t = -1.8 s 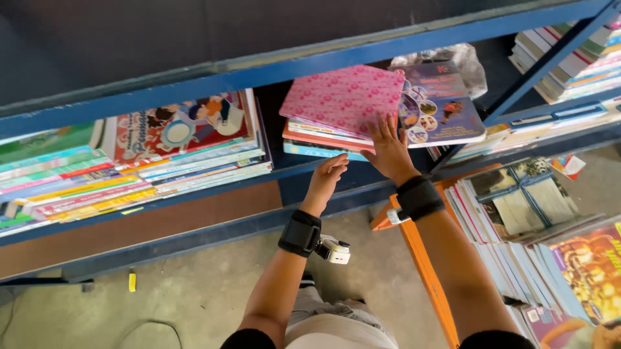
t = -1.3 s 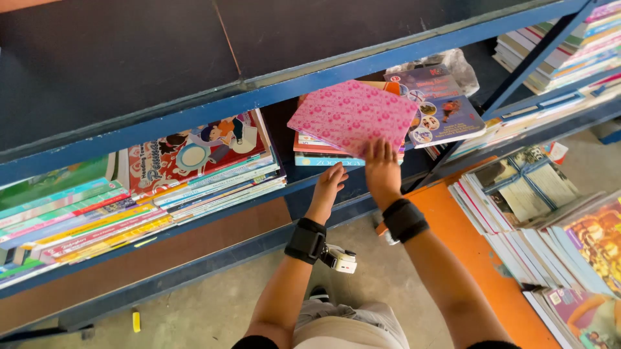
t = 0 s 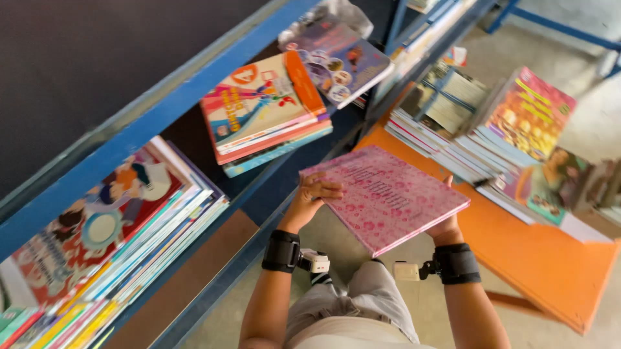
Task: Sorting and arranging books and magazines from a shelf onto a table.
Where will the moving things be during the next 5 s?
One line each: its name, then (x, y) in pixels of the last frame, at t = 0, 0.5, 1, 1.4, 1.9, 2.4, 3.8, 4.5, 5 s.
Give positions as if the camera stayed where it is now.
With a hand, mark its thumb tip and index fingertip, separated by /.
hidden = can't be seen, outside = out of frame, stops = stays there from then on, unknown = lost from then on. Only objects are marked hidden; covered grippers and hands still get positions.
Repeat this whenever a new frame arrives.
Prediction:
pink floral-patterned book: (384, 197) (433, 207) (464, 203) (488, 205) (475, 200) (459, 197) (415, 132) (439, 104) (435, 101)
left hand: (331, 201)/(341, 195) (384, 188)/(381, 157) (421, 188)/(422, 181) (445, 192)/(445, 182) (440, 186)/(441, 175) (421, 187)/(418, 185) (380, 133)/(372, 132) (396, 114)/(398, 103) (393, 106)/(387, 107)
right hand: (453, 181)/(416, 175) (478, 248)/(479, 218) (491, 235)/(492, 231) (501, 230)/(500, 228) (487, 226)/(487, 226) (477, 224)/(478, 222) (439, 163)/(437, 162) (444, 157)/(443, 155) (440, 151)/(435, 149)

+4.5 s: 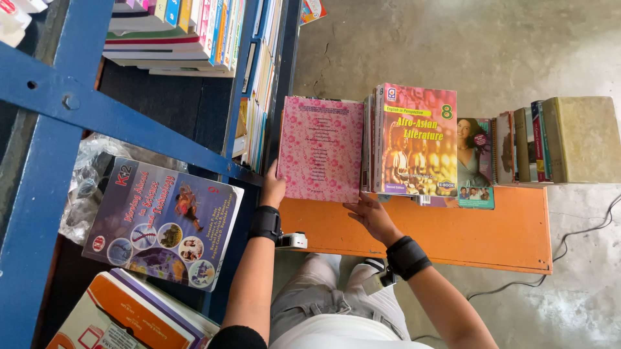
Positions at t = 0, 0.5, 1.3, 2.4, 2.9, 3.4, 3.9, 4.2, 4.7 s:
pink floral-patterned book: (320, 149) (313, 151) (426, 99) (506, 152) (481, 157) (484, 148) (491, 147) stops
left hand: (284, 174)/(279, 158) (275, 169)/(271, 169) (346, 136)/(345, 135) (448, 181)/(421, 171) (450, 196)/(438, 172) (429, 195)/(443, 170) (431, 191)/(440, 171) (431, 186)/(436, 171) (427, 196)/(435, 174)
right hand: (359, 205)/(356, 194) (351, 202)/(345, 198) (446, 188)/(448, 171) (518, 196)/(511, 186) (485, 209)/(487, 197) (486, 198)/(498, 186) (487, 199)/(498, 177) (464, 205)/(460, 171) (463, 204)/(456, 175)

